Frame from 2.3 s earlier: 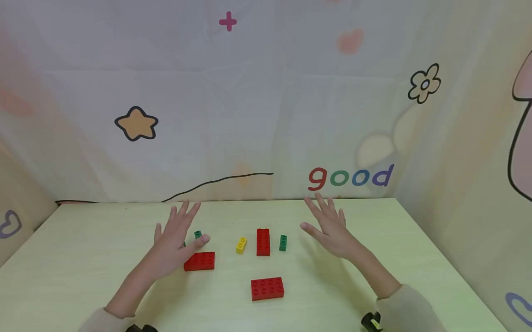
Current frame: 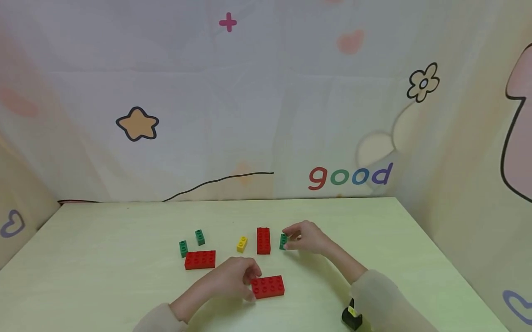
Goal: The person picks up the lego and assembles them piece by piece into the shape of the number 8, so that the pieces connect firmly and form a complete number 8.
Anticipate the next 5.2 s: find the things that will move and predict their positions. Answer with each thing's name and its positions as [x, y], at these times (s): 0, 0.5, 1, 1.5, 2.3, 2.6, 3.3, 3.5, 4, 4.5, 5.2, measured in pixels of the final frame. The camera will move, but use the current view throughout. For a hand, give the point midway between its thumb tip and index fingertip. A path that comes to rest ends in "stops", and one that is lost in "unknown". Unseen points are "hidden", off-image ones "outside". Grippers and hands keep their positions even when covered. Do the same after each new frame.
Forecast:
large red lego brick: [268, 287] [268, 286] [263, 278] stops
small green lego brick: [283, 242] [284, 242] [282, 243] [279, 259] [275, 268] stops
left hand: [263, 280] [261, 280] [256, 273] [256, 270] [256, 268] [257, 267] [258, 268] [258, 268] [258, 268] [256, 258] [250, 238]
right hand: [284, 234] [283, 235] [283, 238] [280, 252] [276, 259] stops

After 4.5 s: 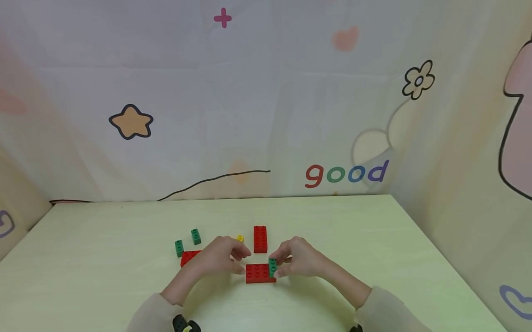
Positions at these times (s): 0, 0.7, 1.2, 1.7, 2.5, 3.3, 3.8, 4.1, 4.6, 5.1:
small yellow lego brick: [240, 238] [240, 238] [238, 242] [240, 244] [242, 258] [248, 267] stops
left hand: [253, 257] [246, 236] [245, 236] [246, 239] [249, 252] [255, 260] stops

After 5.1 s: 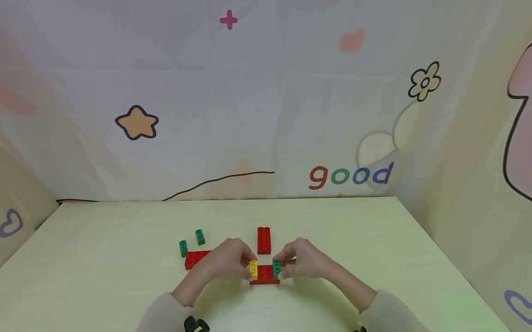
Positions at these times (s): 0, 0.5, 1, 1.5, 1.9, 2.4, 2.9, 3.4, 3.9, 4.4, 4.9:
large red lego brick: [263, 241] [263, 241] [263, 241] [263, 241] [264, 240] [260, 237] [265, 238] [272, 241] [268, 253] [266, 261] [267, 263]
left hand: [259, 263] [259, 263] [259, 263] [259, 263] [259, 263] [259, 263] [260, 262] [254, 257] [252, 252] [258, 252] [261, 255]
right hand: [277, 262] [277, 260] [278, 239] [269, 232] [265, 233] [269, 234] [275, 232] [282, 235] [279, 245] [277, 251] [278, 252]

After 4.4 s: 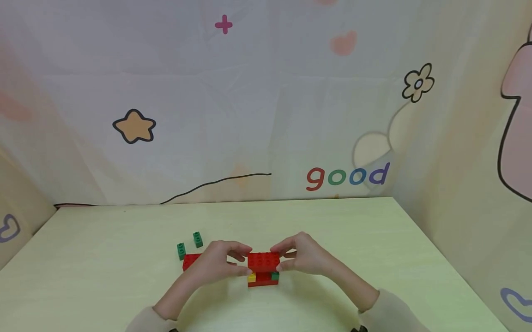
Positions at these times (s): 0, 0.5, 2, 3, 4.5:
left hand: [256, 254] [259, 256] [259, 260] [252, 256] [192, 242]

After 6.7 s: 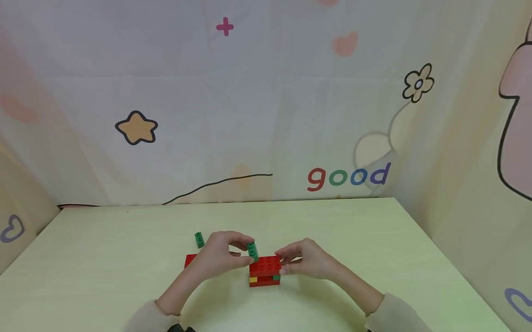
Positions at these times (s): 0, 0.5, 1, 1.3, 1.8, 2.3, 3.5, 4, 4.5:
small green lego brick: [253, 252] [273, 257] [276, 256] stops
left hand: [258, 246] [277, 251] [280, 252] [281, 252] [282, 254] [281, 253] [267, 247] [235, 233] [214, 224]

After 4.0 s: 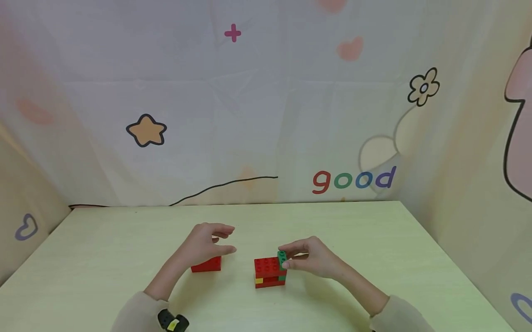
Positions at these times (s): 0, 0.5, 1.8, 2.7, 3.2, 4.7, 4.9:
small green lego brick: [206, 241] [206, 241] [205, 239] [217, 241] [240, 256] [257, 258] [257, 258]
left hand: [241, 235] [220, 226] [214, 234] [224, 236] [247, 251] [264, 254] [264, 254]

